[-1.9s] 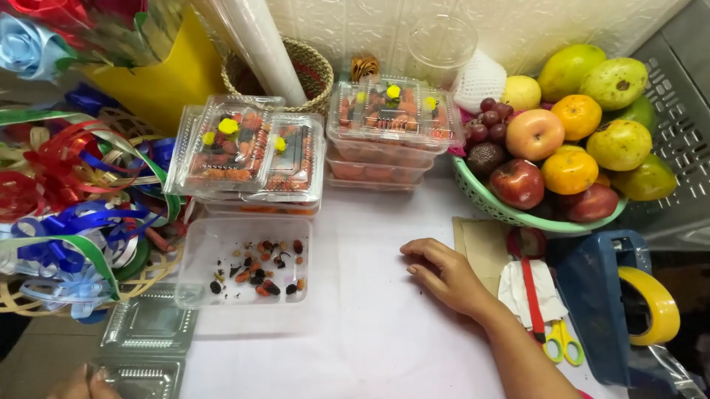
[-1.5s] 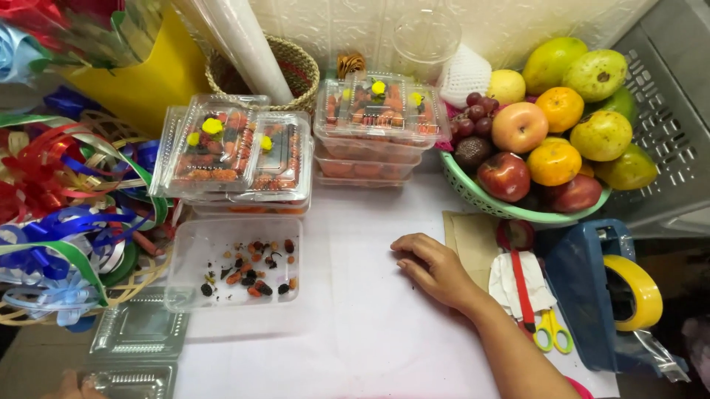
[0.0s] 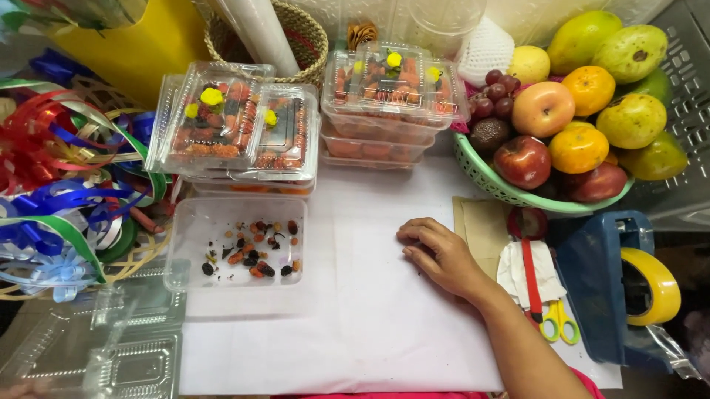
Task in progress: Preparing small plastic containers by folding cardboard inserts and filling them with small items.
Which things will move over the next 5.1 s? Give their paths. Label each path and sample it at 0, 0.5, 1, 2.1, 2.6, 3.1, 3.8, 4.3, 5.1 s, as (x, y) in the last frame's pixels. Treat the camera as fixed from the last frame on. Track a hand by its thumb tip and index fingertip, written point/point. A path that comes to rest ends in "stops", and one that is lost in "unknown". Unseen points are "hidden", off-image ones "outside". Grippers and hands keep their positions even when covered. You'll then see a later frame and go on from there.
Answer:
clear plastic clamshell container: hidden (240, 362) (405, 241) (395, 224) stops
brown cardboard insert: (481, 225) (481, 225) (481, 225) (462, 225) (469, 225) (447, 234) (414, 247) (415, 254) (438, 242)
right hand: (407, 248)/(399, 237) (416, 245)/(409, 232) (485, 220)/(490, 207) (455, 241)/(462, 210) (479, 234)/(468, 207) (450, 237)/(439, 213) (434, 251)/(423, 235) (430, 250)/(421, 237) (446, 247)/(446, 245)

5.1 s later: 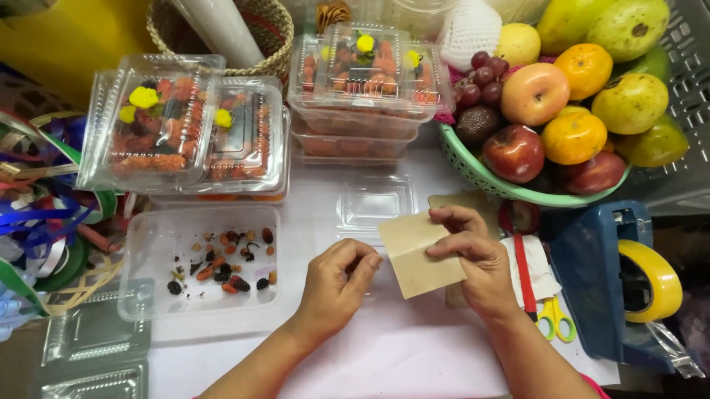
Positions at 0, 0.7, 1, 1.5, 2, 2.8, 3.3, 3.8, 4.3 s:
brown cardboard insert: (422, 254) (407, 266) (392, 265) (408, 263) (406, 270) (399, 270) (403, 259) (407, 277) (409, 280)
left hand: (374, 255)/(373, 261) (380, 264)/(388, 230) (381, 263)/(394, 244) (374, 286)/(405, 244) (382, 265)/(390, 239) (380, 263)/(387, 248) (397, 280)/(384, 241) (387, 264)/(390, 280) (395, 274)/(395, 281)
right hand: (433, 252)/(433, 250) (439, 260)/(417, 256) (415, 269)/(404, 264) (430, 254)/(423, 249) (422, 257)/(412, 245) (435, 258)/(406, 252) (415, 251)/(415, 250) (417, 254)/(415, 256) (418, 250)/(417, 257)

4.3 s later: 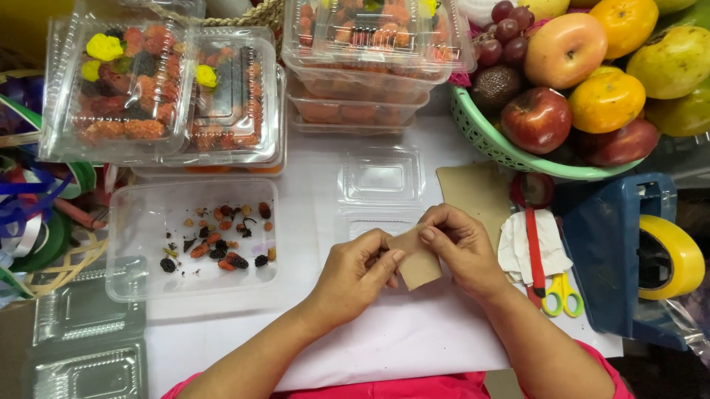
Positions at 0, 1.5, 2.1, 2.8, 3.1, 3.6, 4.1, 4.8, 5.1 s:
brown cardboard insert: (415, 259) (380, 224) (374, 220) (359, 207) (350, 198) (345, 195) (351, 198) (366, 216) (367, 216)
red utility knife: (535, 252) hidden (529, 256) (467, 226) (419, 214) (415, 232) (415, 228) (407, 229) (409, 231)
left hand: (400, 254)/(400, 260) (373, 233)/(368, 254) (369, 229)/(371, 238) (353, 212)/(360, 219) (341, 202)/(349, 208) (339, 199)/(346, 202) (344, 203)/(350, 212) (374, 225)/(372, 222) (375, 224)/(379, 245)
right hand: (424, 228)/(423, 234) (473, 237)/(473, 234) (523, 248)/(534, 223) (478, 248)/(462, 220) (429, 231)/(412, 210) (429, 240)/(411, 216) (427, 237)/(412, 217) (417, 242)/(398, 210) (417, 240)/(401, 206)

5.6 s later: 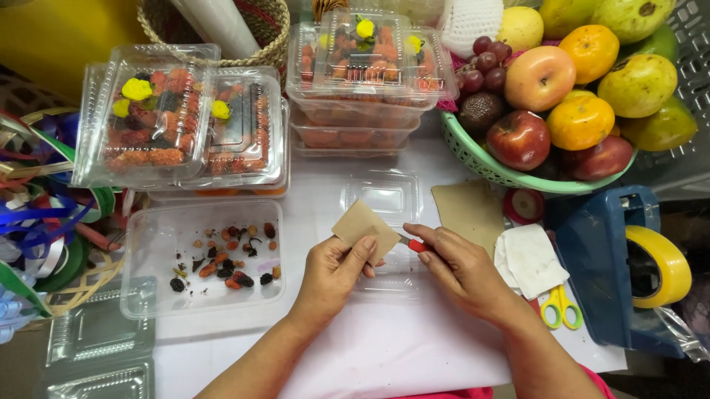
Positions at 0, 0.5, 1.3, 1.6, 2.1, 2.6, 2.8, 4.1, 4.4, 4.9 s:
brown cardboard insert: (366, 231) (373, 236) (386, 249) (384, 246) (383, 252) (389, 259) (390, 262) (393, 256) (399, 256) (377, 242)
red utility knife: (416, 245) (416, 244) (414, 245) (413, 245) (417, 251) (416, 248) (419, 250) (527, 259) stops
left hand: (372, 240)/(378, 261) (381, 242)/(387, 264) (375, 245)/(374, 271) (384, 251)/(388, 248) (378, 247)/(377, 270) (384, 254)/(375, 280) (384, 254)/(376, 280) (387, 257)/(356, 274) (403, 276)/(401, 270) (372, 245)/(379, 246)
right hand: (420, 250)/(404, 226) (423, 250)/(409, 223) (419, 259)/(401, 231) (418, 258)/(403, 230) (428, 258)/(414, 227) (426, 259)/(413, 229) (429, 258)/(417, 226) (451, 237)/(452, 226) (413, 266)/(413, 248) (496, 209)/(490, 200)

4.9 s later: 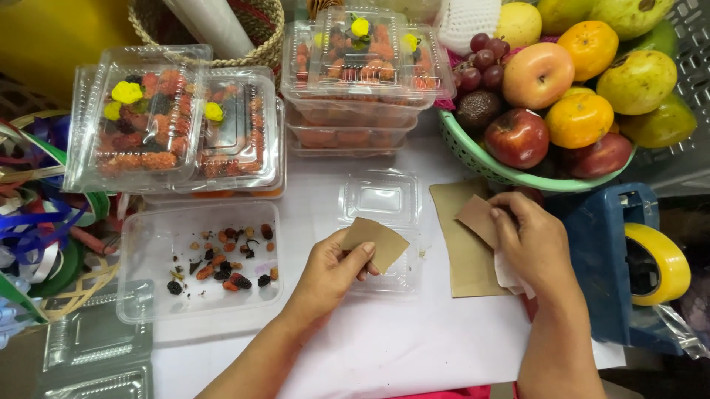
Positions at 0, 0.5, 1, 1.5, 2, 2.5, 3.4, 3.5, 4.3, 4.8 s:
clear plastic clamshell container: (379, 227) (379, 227) (379, 227) (379, 227) (379, 227) (379, 227) (387, 242) (386, 242) (380, 220) (375, 220)
brown cardboard insert: (376, 244) (387, 263) (390, 249) (380, 259) (383, 264) (383, 264) (378, 264) stops
left hand: (370, 247)/(377, 248) (374, 256)/(391, 247) (347, 237)/(370, 223) (352, 246)/(363, 219) (350, 246)/(363, 219) (351, 246)/(361, 218) (360, 240)/(356, 207) (360, 238)/(356, 206) (353, 234)/(353, 206) (341, 294)/(335, 267)
right hand: (495, 209)/(489, 200) (434, 247)/(420, 226) (411, 248)/(411, 243) (404, 259)/(397, 252) (404, 261)/(398, 256) (405, 260)/(399, 254) (419, 239)/(417, 221) (419, 237)/(417, 221) (414, 219)/(412, 206) (422, 220)/(417, 209)

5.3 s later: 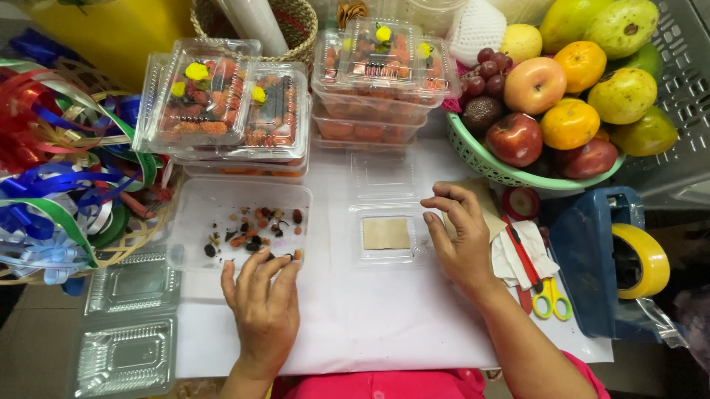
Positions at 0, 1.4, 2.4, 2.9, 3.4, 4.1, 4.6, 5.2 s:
translucent open berry tub: (242, 225) (280, 240) (285, 241) stops
handful of red and black berries: (254, 241) (254, 241) (285, 251) (275, 243) (280, 243) (373, 224) (388, 238) (388, 238)
left hand: (289, 268)/(296, 264) (226, 264)/(217, 241) (230, 268)/(217, 240) (231, 267)/(218, 239) (235, 267)/(222, 239) (234, 269)/(223, 242) (239, 274)/(225, 240) (244, 276)/(225, 240)
right hand: (431, 212)/(426, 202) (311, 234)/(306, 238) (291, 262)/(275, 227) (280, 265)/(261, 260) (292, 264)/(292, 263) (372, 233)/(372, 223) (388, 227)/(392, 226) (339, 238)/(330, 243)

